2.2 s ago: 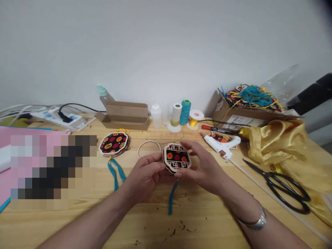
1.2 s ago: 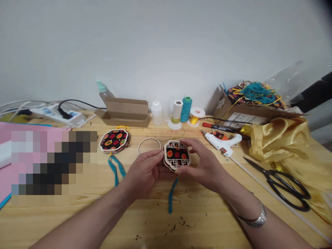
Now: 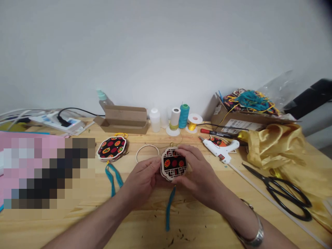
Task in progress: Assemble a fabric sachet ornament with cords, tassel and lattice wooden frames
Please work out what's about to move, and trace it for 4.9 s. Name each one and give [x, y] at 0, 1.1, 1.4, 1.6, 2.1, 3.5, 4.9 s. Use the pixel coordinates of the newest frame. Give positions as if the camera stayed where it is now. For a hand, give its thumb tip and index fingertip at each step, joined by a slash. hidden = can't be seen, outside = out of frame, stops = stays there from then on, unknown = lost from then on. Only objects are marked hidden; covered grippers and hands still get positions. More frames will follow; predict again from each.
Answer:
lattice sachet ornament with teal tassel: [174, 164] [177, 168] [177, 168] [176, 168] [176, 171] [172, 168] [176, 169]
left hand: [165, 160]/[174, 162] [172, 165]/[177, 166] [172, 167]/[178, 167] [169, 161]/[176, 162] [169, 162]/[175, 161] [168, 161]/[173, 165] [172, 168]/[174, 152]
right hand: [175, 178]/[174, 152] [184, 154]/[181, 162] unknown

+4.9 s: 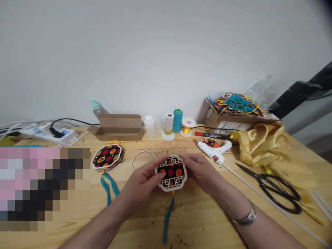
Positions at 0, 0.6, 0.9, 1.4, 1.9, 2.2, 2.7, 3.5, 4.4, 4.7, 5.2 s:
lattice sachet ornament with teal tassel: [171, 173] [174, 177] [173, 176] [162, 165] [157, 159] [156, 157] [155, 157] [157, 158] stops
white hot glue gun: [214, 151] [214, 151] [214, 151] [213, 153] [212, 146] [223, 122] [204, 156] [203, 168] [202, 167] [203, 163] [201, 170]
left hand: [167, 173]/[169, 156] [169, 176]/[174, 160] [171, 181]/[175, 163] [161, 169]/[162, 150] [153, 162]/[157, 148] [151, 160]/[156, 148] [150, 159]/[155, 148] [152, 159]/[156, 148] stops
right hand: [180, 157]/[171, 164] [177, 158]/[176, 169] [177, 158]/[173, 168] [215, 152]/[209, 149] [215, 150]/[207, 147] [224, 129]/[215, 125] [198, 166]/[196, 164] [192, 178]/[204, 180] [191, 176]/[205, 178] [193, 171]/[206, 174] [190, 178]/[205, 179]

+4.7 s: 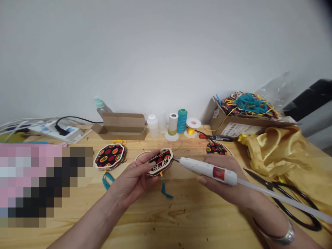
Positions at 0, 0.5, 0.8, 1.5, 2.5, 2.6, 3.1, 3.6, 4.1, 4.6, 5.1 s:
lattice sachet ornament with teal tassel: [160, 162] [159, 162] [159, 162] [160, 162] [165, 173] [166, 173] [165, 172] [167, 173] [168, 175] [165, 170] [166, 168]
white hot glue gun: [209, 170] [207, 178] [208, 172] [207, 157] [217, 159] stops
left hand: [156, 163]/[160, 150] [157, 163]/[159, 149] [157, 164]/[159, 150] [157, 166]/[160, 148] [165, 176]/[167, 156] [166, 177]/[168, 156] [164, 175]/[167, 155] [165, 177]/[170, 158] [166, 178]/[171, 159] [164, 172]/[166, 155] [162, 168]/[154, 146]
right hand: [197, 178]/[212, 182] [195, 186]/[211, 187] [197, 180]/[213, 184] [197, 161]/[207, 163] [224, 156]/[214, 150] [216, 154]/[206, 147] [177, 155]/[171, 164] [173, 163]/[174, 169] [176, 164]/[177, 171] [173, 178]/[169, 170] [172, 179]/[168, 166]

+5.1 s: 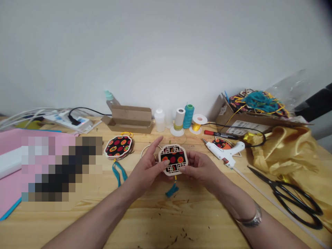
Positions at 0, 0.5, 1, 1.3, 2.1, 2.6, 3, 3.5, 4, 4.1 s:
lattice sachet ornament with teal tassel: [173, 160] [172, 156] [175, 161] [175, 162] [172, 168] [172, 169] [175, 171] [176, 173] [180, 168] [178, 165]
left hand: [169, 159]/[161, 139] [170, 158]/[172, 162] [173, 162]/[174, 165] [174, 165]/[176, 167] [168, 158]/[173, 155] [168, 159]/[174, 157] [170, 165]/[177, 165] [171, 162]/[177, 162] [177, 167]/[180, 162] [175, 164]/[178, 159]
right hand: [179, 170]/[174, 158] [175, 166]/[175, 155] [184, 150]/[178, 156] [185, 153]/[182, 160] [182, 160]/[179, 165] [181, 160]/[178, 164] [183, 159]/[179, 163] [183, 157]/[182, 165] [187, 151]/[185, 159] [189, 148]/[183, 159]

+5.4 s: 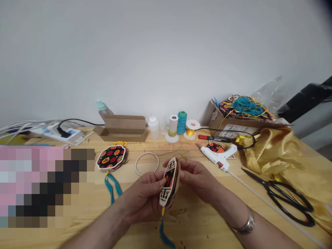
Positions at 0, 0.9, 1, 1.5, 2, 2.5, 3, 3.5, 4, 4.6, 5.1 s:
lattice sachet ornament with teal tassel: [170, 183] [178, 187] stops
golden satin cloth: [278, 154] [278, 154] [278, 154] [278, 154] [278, 154] [278, 154] [278, 154] [278, 154] [278, 154] [278, 154] [299, 152]
left hand: [170, 181]/[176, 178] [168, 171]/[170, 168] [171, 176]/[172, 172] [171, 182]/[173, 180] [168, 182]/[169, 179] [168, 182]/[169, 181] [166, 184]/[173, 181] [167, 184]/[172, 185] [161, 187]/[165, 168] [160, 179]/[161, 163] [161, 183]/[162, 166]
right hand: [177, 173]/[168, 167] [182, 170]/[185, 173] [182, 172]/[185, 175] [181, 174]/[182, 176] [181, 173]/[180, 174] [180, 173]/[180, 174] [180, 173]/[183, 173] [180, 173]/[182, 171] [191, 238]/[187, 245] [263, 157]/[309, 143] [310, 149]/[306, 149]

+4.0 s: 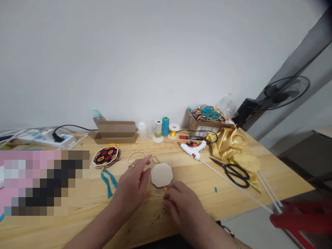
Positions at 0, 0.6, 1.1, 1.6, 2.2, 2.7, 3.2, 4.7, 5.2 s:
golden satin cloth: [233, 147] [233, 147] [240, 143] [245, 138] [234, 133] stops
dark patterned fabric piece: hidden hidden [222, 142] [222, 142] [221, 140] [226, 133] [205, 141] stops
wooden lattice frame: hidden hidden hidden hidden hidden [224, 146] hidden [233, 138] [223, 140]
right hand: [169, 199]/[166, 203] [218, 147]/[241, 135] [245, 140]/[245, 140] [241, 144]/[241, 145] [218, 146]/[220, 146] [240, 133]/[239, 134] unknown

